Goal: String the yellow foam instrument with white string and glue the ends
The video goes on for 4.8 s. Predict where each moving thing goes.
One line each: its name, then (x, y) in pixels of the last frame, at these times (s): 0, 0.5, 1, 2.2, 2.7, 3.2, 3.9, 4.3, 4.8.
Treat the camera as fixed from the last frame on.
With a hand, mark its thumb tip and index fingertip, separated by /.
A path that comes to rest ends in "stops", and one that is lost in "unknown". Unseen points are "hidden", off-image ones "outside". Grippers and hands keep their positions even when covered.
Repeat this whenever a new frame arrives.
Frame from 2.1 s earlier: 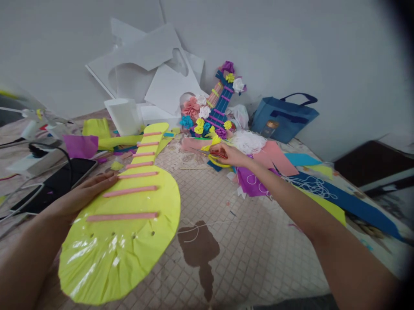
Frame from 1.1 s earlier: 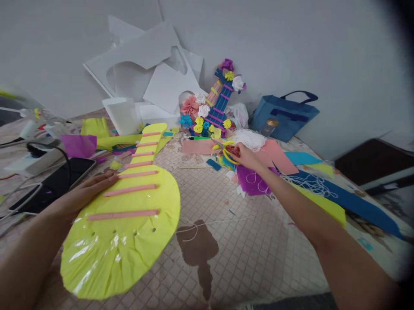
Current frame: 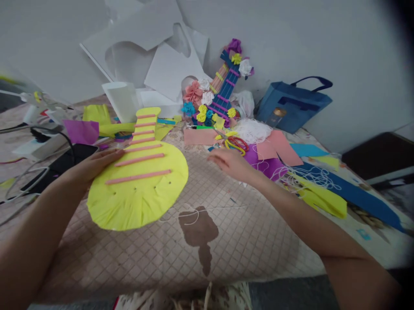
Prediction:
yellow foam guitar with pink frets: (140, 171) (146, 169) (179, 190) stops
long wooden stick: hidden (229, 189) (228, 164) (219, 169) (229, 157) (204, 179) (208, 191) stops
piece of white string: (194, 214) (194, 214) (230, 198) (206, 178) (191, 185) (168, 201) (166, 206) stops
left hand: (127, 155)/(133, 154) (133, 153)/(139, 155) (164, 168)/(161, 169) (183, 187)/(175, 189) (159, 207)/(156, 213) (147, 207)/(145, 206) (148, 204)/(144, 193) (147, 204)/(141, 189) (147, 204)/(139, 188)
right hand: (212, 159)/(209, 162) (215, 196)/(217, 198) (213, 166)/(208, 156) (214, 176)/(220, 179) (219, 152)/(207, 160) (187, 187)/(184, 191) (184, 200)/(178, 202) stops

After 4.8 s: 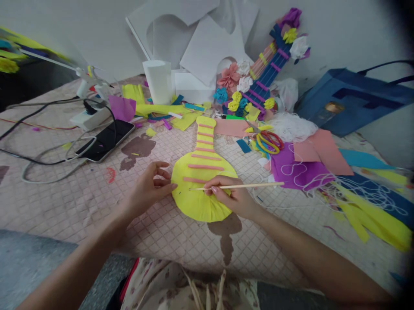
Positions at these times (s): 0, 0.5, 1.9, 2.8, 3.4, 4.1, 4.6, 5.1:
yellow foam guitar with pink frets: (204, 176) (208, 175) (210, 168) (238, 140) (237, 144) (213, 160) (213, 159) (220, 141)
long wooden stick: (240, 186) (250, 172) (234, 207) (286, 204) (279, 207) (236, 192) (230, 192) (255, 200)
piece of white string: (194, 190) (201, 191) (204, 183) hidden hidden (207, 173) (224, 180) (242, 188)
left hand: (176, 185)/(168, 168) (196, 197)/(201, 189) (200, 190)/(203, 182) (228, 157)/(225, 154) (240, 153)/(236, 150) (202, 175)/(202, 169) (201, 174)/(201, 168) (213, 158)/(215, 150)
right hand: (213, 190)/(206, 190) (212, 183)/(212, 191) (216, 184)/(212, 188) (255, 170)/(259, 156) (250, 175)/(257, 161) (220, 174)/(218, 175) (213, 172)/(205, 170) (236, 173)/(230, 159)

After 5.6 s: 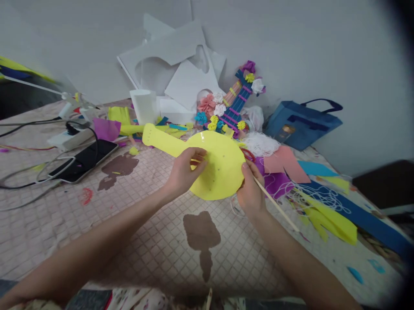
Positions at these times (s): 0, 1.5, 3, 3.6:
yellow foam guitar with pink frets: (208, 162) (200, 180) (203, 187) (201, 188)
long wooden stick: (274, 202) (242, 197) (204, 219) (242, 216)
piece of white string: (235, 208) (197, 199) (191, 201) (200, 203)
left hand: (207, 163)/(207, 157) (188, 189)/(190, 183) (184, 186)/(182, 189) (189, 195)/(185, 186)
right hand: (244, 165)/(238, 161) (206, 194)/(202, 195) (193, 211)/(195, 201) (209, 195)/(199, 189)

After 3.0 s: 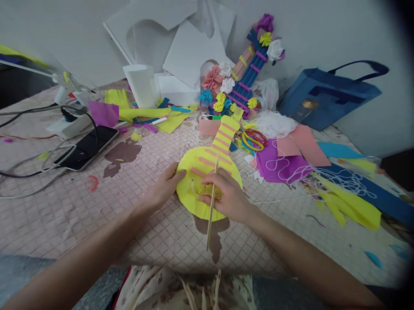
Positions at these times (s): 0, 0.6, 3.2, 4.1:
yellow foam guitar with pink frets: (210, 172) (208, 173) (215, 153) (205, 166)
long wooden stick: (212, 205) (256, 203) (293, 154) (233, 159)
piece of white string: (197, 187) (207, 189) (217, 183) (224, 205)
left hand: (189, 171)/(188, 174) (195, 181)/(191, 172) (185, 160)/(188, 154) (189, 169)/(192, 163)
right hand: (200, 197)/(202, 187) (218, 180)/(206, 174) (270, 122)/(255, 120) (201, 165)/(201, 169)

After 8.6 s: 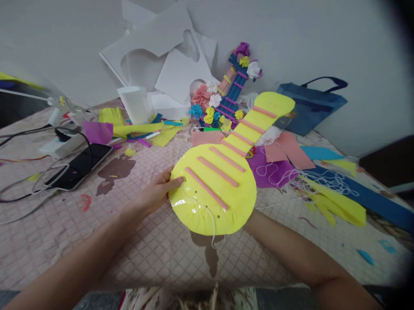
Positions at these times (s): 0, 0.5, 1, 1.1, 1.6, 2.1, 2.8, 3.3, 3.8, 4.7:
yellow foam guitar with pink frets: (221, 172) (220, 164) (243, 215) (240, 217) (239, 217) (238, 218) (226, 182) (221, 178) (228, 169) (185, 194)
long wooden stick: hidden hidden hidden (244, 177) (231, 200) (229, 197) (315, 149) (332, 148) (356, 146) (272, 161)
piece of white string: (208, 215) (206, 210) (216, 234) (217, 238) (218, 234) (219, 233) (228, 153) (232, 154) (244, 152) (177, 209)
left hand: (186, 178)/(190, 169) (181, 178)/(183, 166) (180, 191)/(182, 187) (179, 193)/(184, 193) (178, 189)/(184, 192) (181, 190)/(184, 191) (171, 173)/(167, 171) (166, 173)/(161, 170) (161, 166)/(154, 160) (155, 176)/(160, 175)

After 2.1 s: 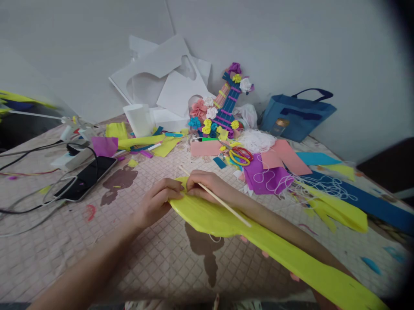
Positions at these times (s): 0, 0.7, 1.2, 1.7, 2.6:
yellow foam guitar with pink frets: (233, 224) (223, 190) (218, 186) (223, 177) (185, 202)
long wooden stick: (224, 204) (294, 157) (307, 156) (328, 154) (266, 169)
piece of white string: (215, 239) (221, 162) (225, 164) (236, 161) (177, 217)
left hand: (180, 198)/(182, 199) (170, 182)/(167, 180) (166, 182)/(161, 179) (161, 175)/(155, 171) (156, 185)/(160, 185)
right hand: (189, 192)/(193, 195) (269, 144)/(267, 149) (288, 146)/(284, 150) (302, 144)/(300, 148) (248, 160)/(245, 164)

